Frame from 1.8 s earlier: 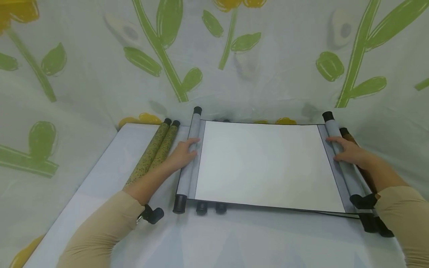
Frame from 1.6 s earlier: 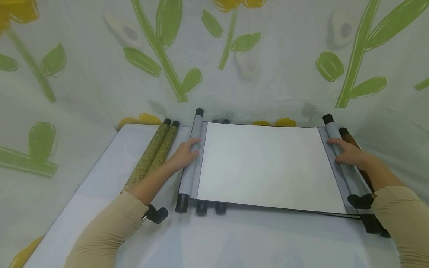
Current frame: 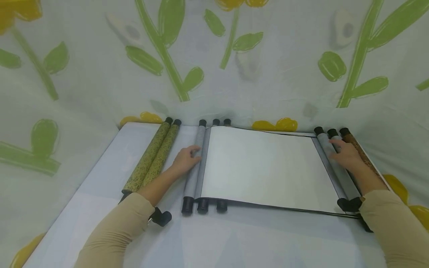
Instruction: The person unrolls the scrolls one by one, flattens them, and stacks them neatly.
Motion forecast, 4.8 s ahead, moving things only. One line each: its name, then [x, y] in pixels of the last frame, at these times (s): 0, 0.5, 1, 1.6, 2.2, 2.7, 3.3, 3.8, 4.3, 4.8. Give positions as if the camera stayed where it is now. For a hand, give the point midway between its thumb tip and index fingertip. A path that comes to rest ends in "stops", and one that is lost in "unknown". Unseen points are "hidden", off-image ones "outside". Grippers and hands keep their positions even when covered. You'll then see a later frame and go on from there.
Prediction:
gray scroll with black end caps: [267, 167] [276, 171] stops
green-gold patterned scroll: [153, 158] [153, 158] [153, 158] [153, 158] [153, 158] [153, 158] [153, 158] [153, 158] [160, 165] [163, 170]
left hand: [198, 153] [194, 144] [190, 139] [176, 140] [156, 137] [142, 140] [145, 152] [151, 162] [157, 166] [163, 170]
right hand: [330, 148] [317, 143] [300, 142] [278, 141] [244, 140] [216, 142] [183, 153] [167, 155] [162, 160] [159, 162]

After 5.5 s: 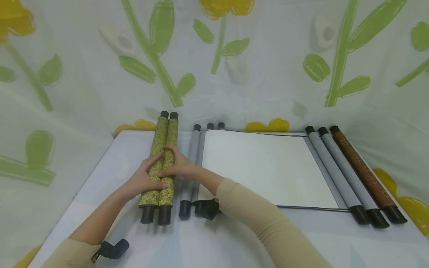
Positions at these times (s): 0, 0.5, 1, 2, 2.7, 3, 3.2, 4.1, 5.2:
green-gold patterned scroll: [162, 163] [169, 162] [180, 156] [212, 151] [238, 155] [239, 157] [240, 157] [240, 161] [240, 161]
left hand: [163, 169] [173, 164] [182, 156] [217, 149] [241, 152] [237, 151] [236, 151] [231, 155] [222, 157]
right hand: [158, 160] [165, 156] [175, 147] [209, 141] [236, 145] [241, 145] [243, 145] [248, 147] [255, 149]

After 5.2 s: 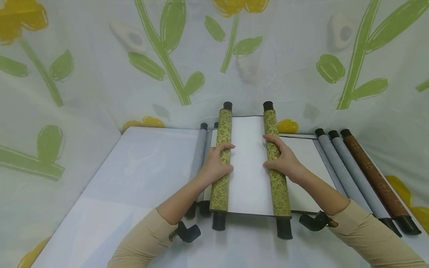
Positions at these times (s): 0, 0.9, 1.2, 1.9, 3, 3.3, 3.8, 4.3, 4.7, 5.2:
left hand: [230, 159] [223, 158] [218, 153] [212, 153] [202, 155] [200, 155] [196, 153] [192, 152] [193, 152] [185, 151]
right hand: [264, 151] [266, 150] [273, 149] [277, 150] [284, 151] [284, 152] [292, 150] [295, 149] [294, 148] [300, 150]

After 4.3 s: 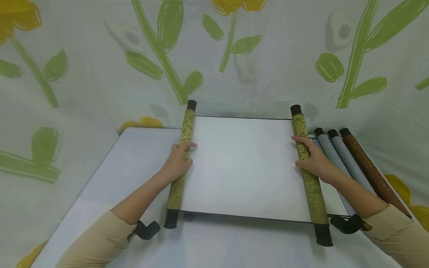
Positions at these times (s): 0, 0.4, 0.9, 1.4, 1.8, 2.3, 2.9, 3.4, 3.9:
left hand: [191, 152] [191, 152] [184, 151] [184, 153] [177, 151] [179, 152] [171, 149] [169, 150] [167, 149]
right hand: [294, 149] [294, 148] [299, 150] [296, 151] [300, 149] [301, 151] [308, 151] [308, 151] [311, 148]

